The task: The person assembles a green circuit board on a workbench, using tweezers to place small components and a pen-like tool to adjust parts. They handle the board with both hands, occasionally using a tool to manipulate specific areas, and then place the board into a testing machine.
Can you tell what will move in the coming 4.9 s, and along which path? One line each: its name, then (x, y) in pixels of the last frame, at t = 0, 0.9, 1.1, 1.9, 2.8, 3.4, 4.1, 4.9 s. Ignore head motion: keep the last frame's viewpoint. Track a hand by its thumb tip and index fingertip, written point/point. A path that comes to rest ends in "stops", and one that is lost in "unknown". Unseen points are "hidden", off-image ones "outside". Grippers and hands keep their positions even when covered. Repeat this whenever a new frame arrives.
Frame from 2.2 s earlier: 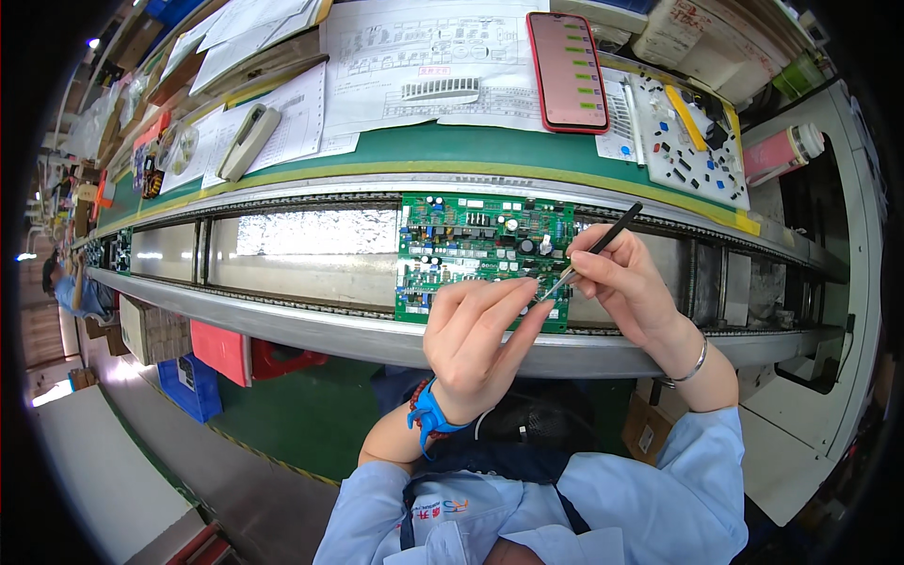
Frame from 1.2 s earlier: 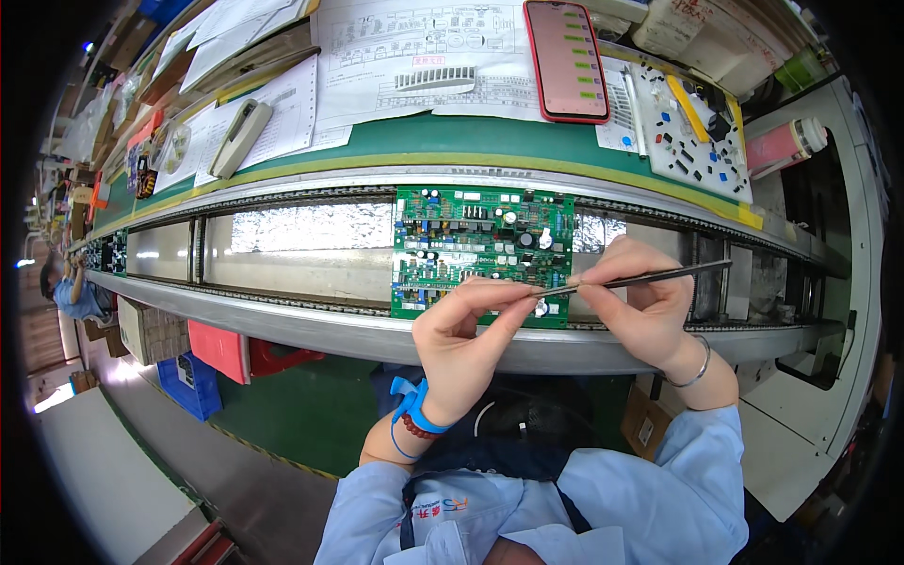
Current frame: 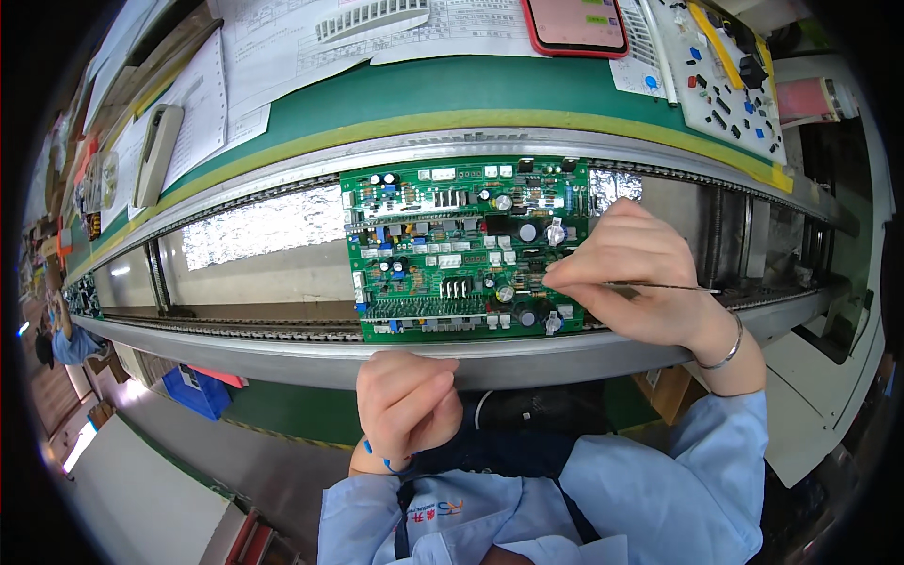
black metal tweezers: (631, 285) (632, 289) (631, 291) (625, 290) (628, 291) (626, 302) (639, 292) (752, 96)
left hand: (449, 383)/(446, 375) (441, 383)/(443, 381) (438, 384)/(443, 382) (439, 384)/(440, 381) (440, 384)/(441, 383) (459, 383)/(463, 377) (456, 376)/(464, 373) (471, 360)/(472, 360)
right hand: (565, 286)/(556, 281) (566, 291)/(556, 281) (566, 293)/(556, 283) (563, 291)/(553, 281) (567, 294)/(564, 283) (562, 315)/(551, 302) (574, 302)/(566, 279) (751, 84)/(738, 61)

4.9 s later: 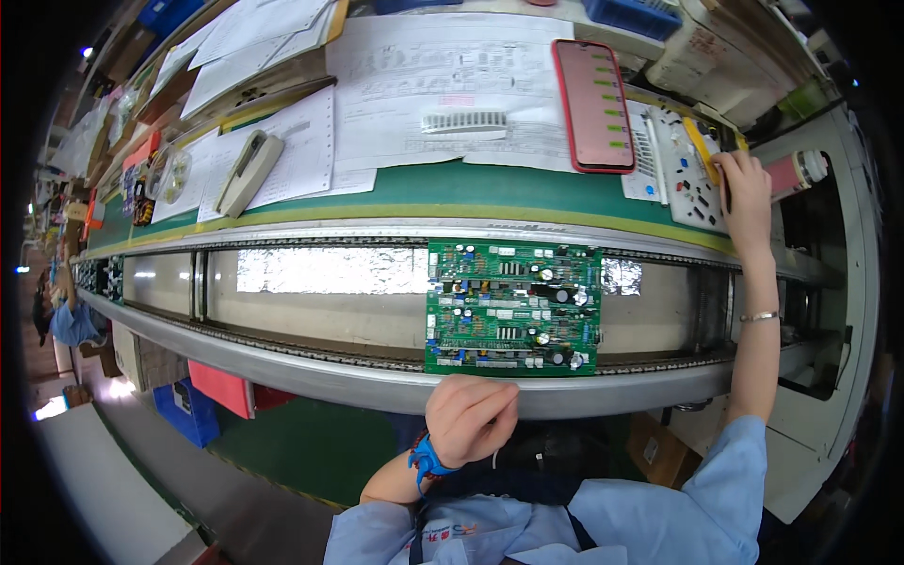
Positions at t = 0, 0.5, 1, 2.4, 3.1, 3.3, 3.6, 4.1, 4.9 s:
black metal tweezers: (726, 186) (709, 170) stops
left hand: (506, 395)/(513, 388) (500, 392)/(507, 384) (498, 382)/(504, 378) (522, 393)/(538, 386) (529, 395)/(543, 386) (528, 396)/(543, 386) (518, 398)/(538, 387) (516, 400)/(538, 388) unknown
right hand: (725, 176)/(716, 159) (682, 205)/(674, 187) (570, 235)/(576, 219) (608, 313)/(615, 310) stops

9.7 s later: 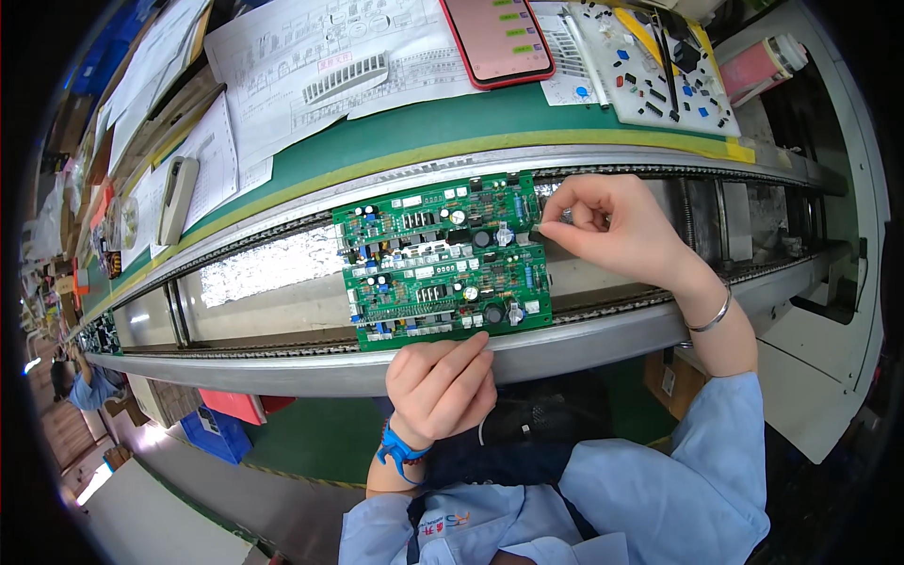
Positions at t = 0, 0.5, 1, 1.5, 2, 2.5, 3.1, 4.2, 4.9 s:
right hand: (549, 238)/(554, 232) (541, 251)/(544, 244) (550, 250)/(552, 241) (552, 233)/(543, 226) (536, 259)/(521, 245) (533, 247)/(508, 239) (520, 257)/(515, 247) unknown

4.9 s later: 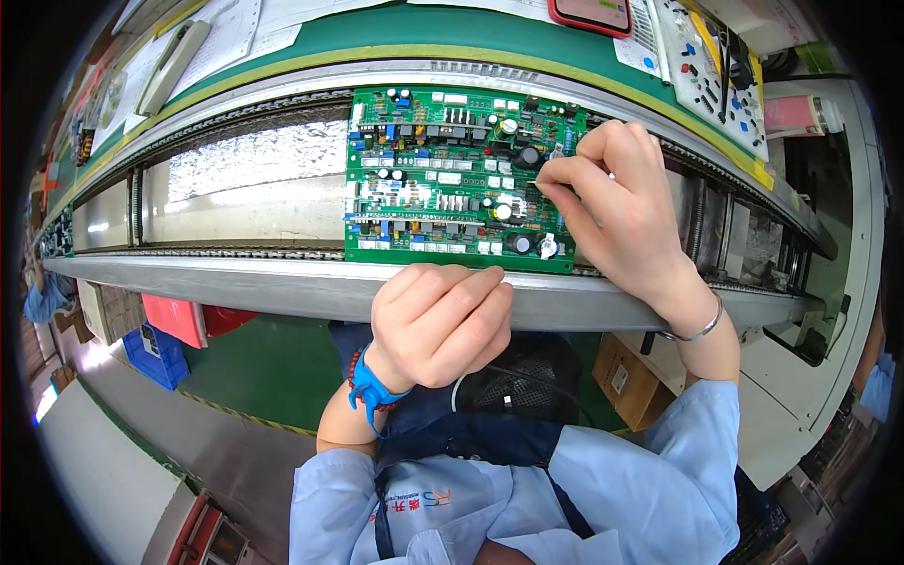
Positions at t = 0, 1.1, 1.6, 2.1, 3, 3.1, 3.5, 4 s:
left hand: (491, 301)/(503, 286) (488, 303)/(502, 286) (444, 306)/(464, 289) (368, 181)/(389, 136) (356, 127)/(358, 114) (364, 138)/(361, 125) (367, 143)/(361, 132) (330, 99)/(351, 92)
right hand: (556, 191)/(561, 184) (545, 206)/(526, 181) (559, 188)/(521, 153) (557, 189)/(526, 149) (570, 209)/(538, 159) (578, 210)/(546, 163) (593, 195)/(567, 159) (609, 191)/(584, 157)

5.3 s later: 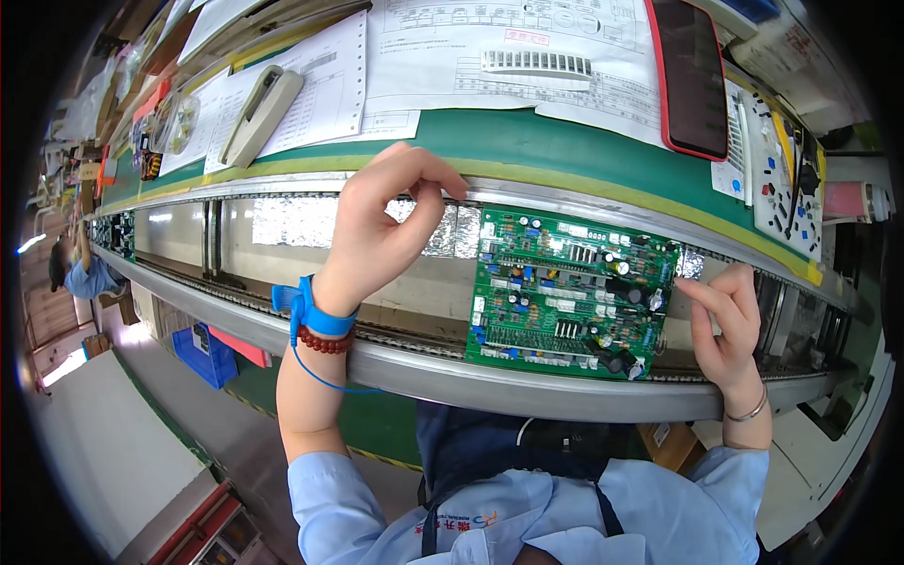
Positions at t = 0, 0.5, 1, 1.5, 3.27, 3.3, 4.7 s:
left hand: (429, 190)/(454, 189) (418, 189)/(449, 193) (425, 192)/(450, 193) (418, 190)/(447, 193) (424, 192)/(449, 193) (424, 192)/(450, 193) (520, 310)/(561, 270)

